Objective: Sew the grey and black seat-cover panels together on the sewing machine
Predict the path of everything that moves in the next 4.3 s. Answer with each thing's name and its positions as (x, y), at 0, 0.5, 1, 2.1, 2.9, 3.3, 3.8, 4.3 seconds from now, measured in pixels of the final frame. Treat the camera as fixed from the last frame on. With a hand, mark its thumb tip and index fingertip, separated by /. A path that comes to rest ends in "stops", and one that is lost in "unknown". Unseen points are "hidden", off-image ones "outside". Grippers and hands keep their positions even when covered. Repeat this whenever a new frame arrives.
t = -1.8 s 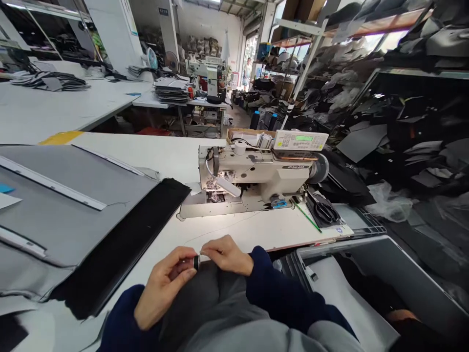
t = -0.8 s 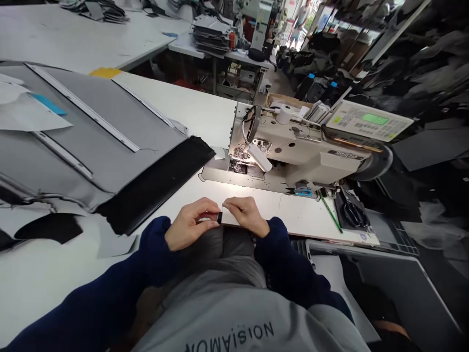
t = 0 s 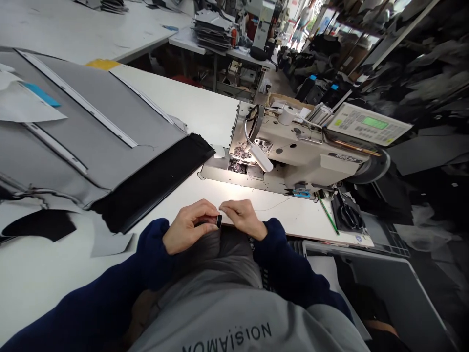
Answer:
small black thread bobbin: (218, 221) (214, 215) (220, 221) (238, 170) hidden hidden hidden hidden
left hand: (215, 222)/(218, 217) (214, 220)/(216, 214) (216, 222)/(219, 217) (235, 180)/(237, 171) (240, 172)/(239, 172) (243, 173)/(241, 173) (239, 175)/(240, 172) (230, 172)/(229, 178)
right hand: (222, 216)/(218, 222) (218, 227)/(213, 230) (222, 221)/(217, 225) (245, 171)/(244, 173) (243, 174)/(240, 168) (256, 176)/(252, 172) (244, 191)/(240, 188) (242, 176)/(238, 171)

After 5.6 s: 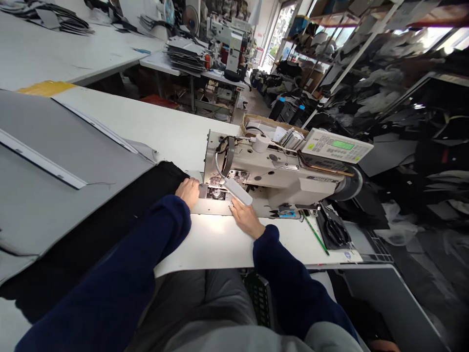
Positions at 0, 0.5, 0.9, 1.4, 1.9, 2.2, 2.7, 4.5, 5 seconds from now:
grey and black seat cover: (59, 191) (59, 191) (59, 191) (59, 191) (59, 191) (59, 191) (59, 191) outside (75, 211)
blue-handled thread snips: (285, 213) (285, 213) (284, 216) (210, 204) (208, 194) (204, 190) (264, 212) (276, 214) (276, 214)
left hand: (197, 188)/(199, 188) (192, 185)/(193, 186) (193, 184)/(194, 186) (193, 183)/(195, 187) (193, 182)/(197, 185) (191, 182)/(196, 184) (221, 266)/(227, 260) unknown
right hand: (231, 208)/(230, 200) (256, 223)/(252, 216) (287, 225)/(280, 217) (219, 210)/(217, 200) (216, 206)/(211, 194) (210, 202)/(207, 194) (266, 219)/(264, 208) (111, 259)/(109, 259) (200, 224)/(203, 220)

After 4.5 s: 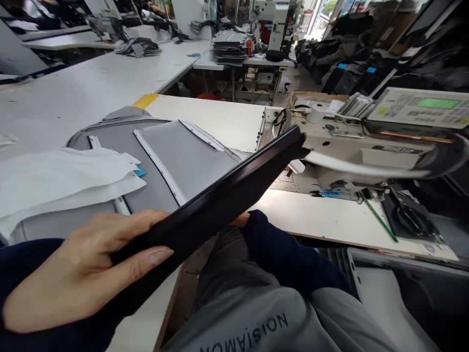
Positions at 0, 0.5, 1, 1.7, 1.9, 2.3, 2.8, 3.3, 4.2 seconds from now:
grey and black seat cover: (154, 191) (173, 172) (162, 177) (164, 178) (161, 172) (162, 171) (165, 173) (165, 171) (178, 161)
right hand: (204, 201)/(202, 202) (255, 191)/(256, 189) (247, 187)/(245, 187) (248, 188)/(246, 189) (247, 188)/(246, 188) (252, 194)/(250, 190) (243, 204)/(247, 212) (253, 204)/(248, 200) (259, 177)/(262, 180)

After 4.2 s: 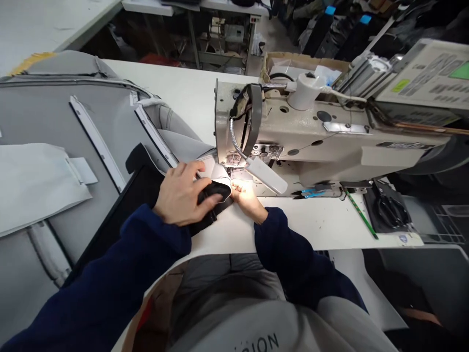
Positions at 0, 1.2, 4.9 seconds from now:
grey and black seat cover: (103, 171) (120, 171) (56, 208)
left hand: (212, 191)/(209, 184) (206, 176)/(206, 181) unknown
right hand: (224, 190)/(230, 192) (227, 184)/(230, 191) (201, 216)/(201, 211)

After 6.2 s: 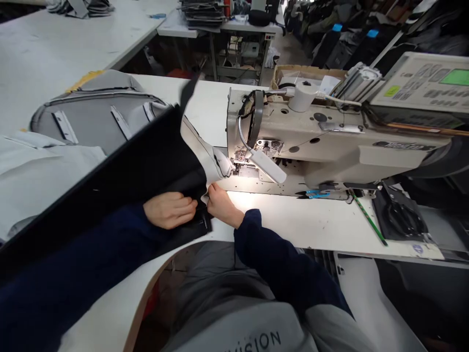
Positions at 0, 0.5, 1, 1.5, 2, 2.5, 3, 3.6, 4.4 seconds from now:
grey and black seat cover: (114, 171) (133, 157) (131, 162) (134, 153) (129, 142) (154, 141) (154, 140) (162, 138) (158, 134)
left hand: (183, 205)/(190, 208) (199, 179)/(204, 177) (193, 193)/(209, 200) (198, 175)/(204, 180) (212, 176)/(203, 176) (220, 172)/(217, 172) (215, 171)/(215, 173) (229, 171)/(226, 174) (217, 169)/(225, 172)
right hand: (211, 201)/(202, 190) (211, 195)/(206, 194) (211, 199)/(202, 188) (211, 195)/(208, 192) (208, 184)/(210, 193) (227, 185)/(228, 189) (221, 187)/(221, 188) (240, 181)/(242, 186) unknown

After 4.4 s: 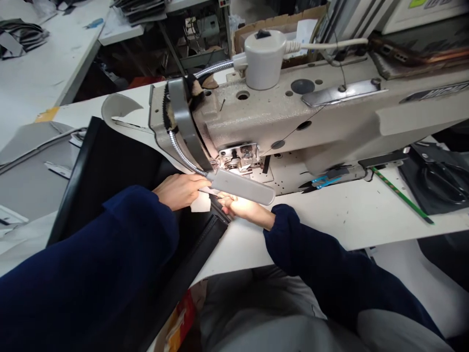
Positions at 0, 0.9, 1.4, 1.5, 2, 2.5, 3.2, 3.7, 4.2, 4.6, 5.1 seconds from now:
grey and black seat cover: (95, 176) (124, 177) (128, 177) (127, 179) (128, 183) (121, 195) (113, 216) (118, 215) (127, 214) stops
large black scissors: (442, 178) (442, 178) (442, 178) (442, 178) (442, 178) (433, 174) (454, 188) (274, 238) (244, 229) (240, 238) (238, 241)

